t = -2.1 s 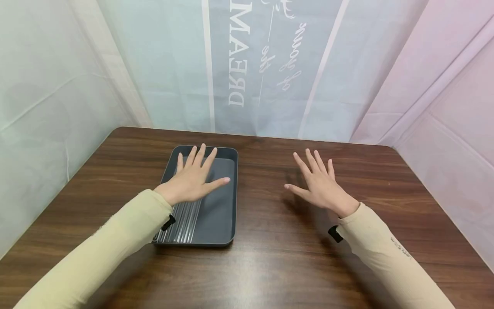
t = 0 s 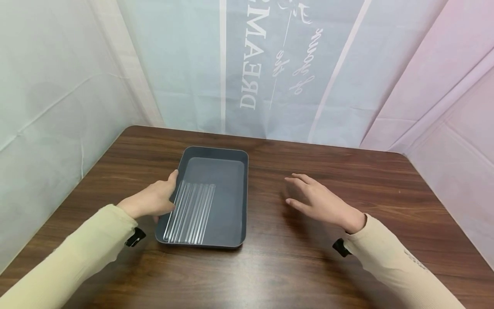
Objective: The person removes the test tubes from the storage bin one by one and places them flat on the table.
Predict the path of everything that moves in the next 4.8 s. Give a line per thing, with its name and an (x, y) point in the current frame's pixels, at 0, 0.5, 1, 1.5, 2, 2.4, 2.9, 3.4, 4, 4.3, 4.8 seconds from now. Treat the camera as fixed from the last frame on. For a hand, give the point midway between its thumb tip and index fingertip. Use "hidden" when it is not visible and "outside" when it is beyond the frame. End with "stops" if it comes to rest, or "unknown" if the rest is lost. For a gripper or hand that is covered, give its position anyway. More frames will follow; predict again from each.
clear test tube: (206, 214) (206, 214) (206, 214) (206, 214) (206, 214) (206, 214) (206, 214) (206, 214) (217, 213) (220, 213) (222, 204)
right hand: (291, 191) (281, 184) (257, 185) (243, 192) (230, 197) (220, 196) (216, 201) (212, 207) (216, 204) (215, 197) (218, 189)

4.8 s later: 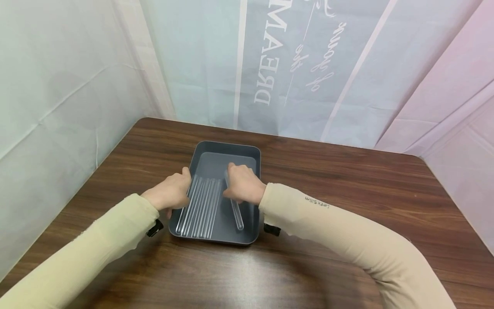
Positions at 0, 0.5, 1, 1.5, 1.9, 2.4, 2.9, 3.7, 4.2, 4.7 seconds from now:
clear test tube: (234, 200) (239, 191) (249, 187) (264, 183) (273, 185) (281, 190) (285, 193) (287, 195) stops
right hand: (230, 185) (235, 173) (246, 168) (263, 165) (274, 168) (282, 172) (286, 177) (288, 180) (289, 179) (286, 171)

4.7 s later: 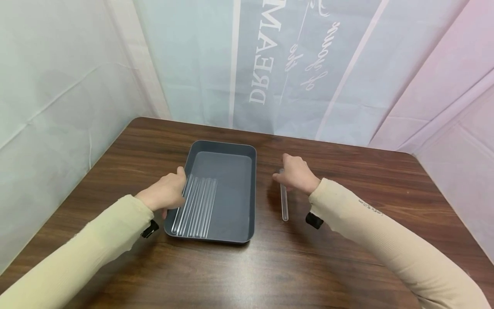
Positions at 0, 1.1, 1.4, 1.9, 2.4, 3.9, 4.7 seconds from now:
clear test tube: (209, 208) (209, 208) (209, 208) (209, 208) (209, 208) (221, 210) (235, 194)
right hand: (281, 170) (244, 172) (236, 176) (223, 186) (215, 193) (216, 192) (230, 176)

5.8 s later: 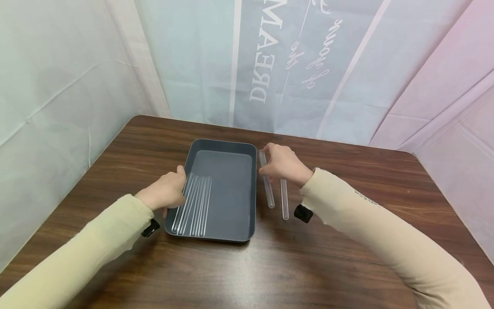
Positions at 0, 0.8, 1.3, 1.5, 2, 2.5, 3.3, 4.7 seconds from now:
clear test tube: (267, 179) (290, 187) (294, 193) (294, 194) (293, 194) (289, 194) stops
right hand: (267, 161) (292, 170) (297, 175) (297, 177) (295, 177) (297, 171) (274, 158) (221, 173)

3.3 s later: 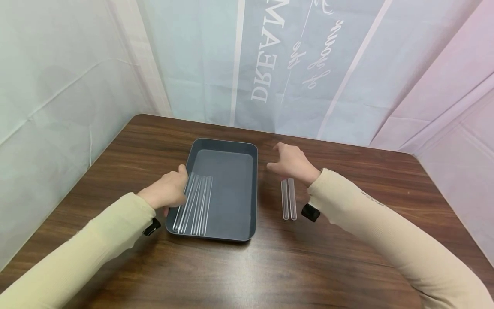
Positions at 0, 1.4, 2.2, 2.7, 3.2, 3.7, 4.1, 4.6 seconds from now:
clear test tube: (206, 206) (206, 206) (206, 206) (206, 205) (216, 203) (223, 196) (233, 187) (247, 178)
right hand: (276, 157) (222, 171) (206, 188) (207, 201) (213, 188) (220, 178) (231, 172) (246, 161)

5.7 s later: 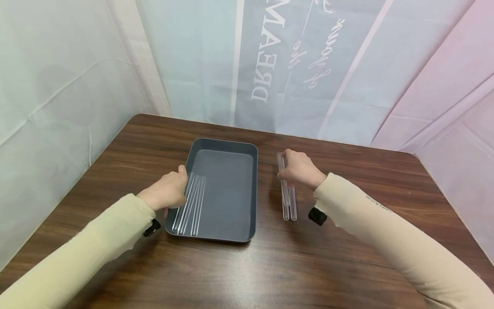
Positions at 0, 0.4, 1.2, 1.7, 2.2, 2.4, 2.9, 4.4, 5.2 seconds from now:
clear test tube: (283, 180) (291, 183) (300, 191) (299, 194) stops
right hand: (285, 165) (294, 168) (304, 177) (302, 179) (305, 178) (305, 175) (299, 168) (240, 170) (216, 178)

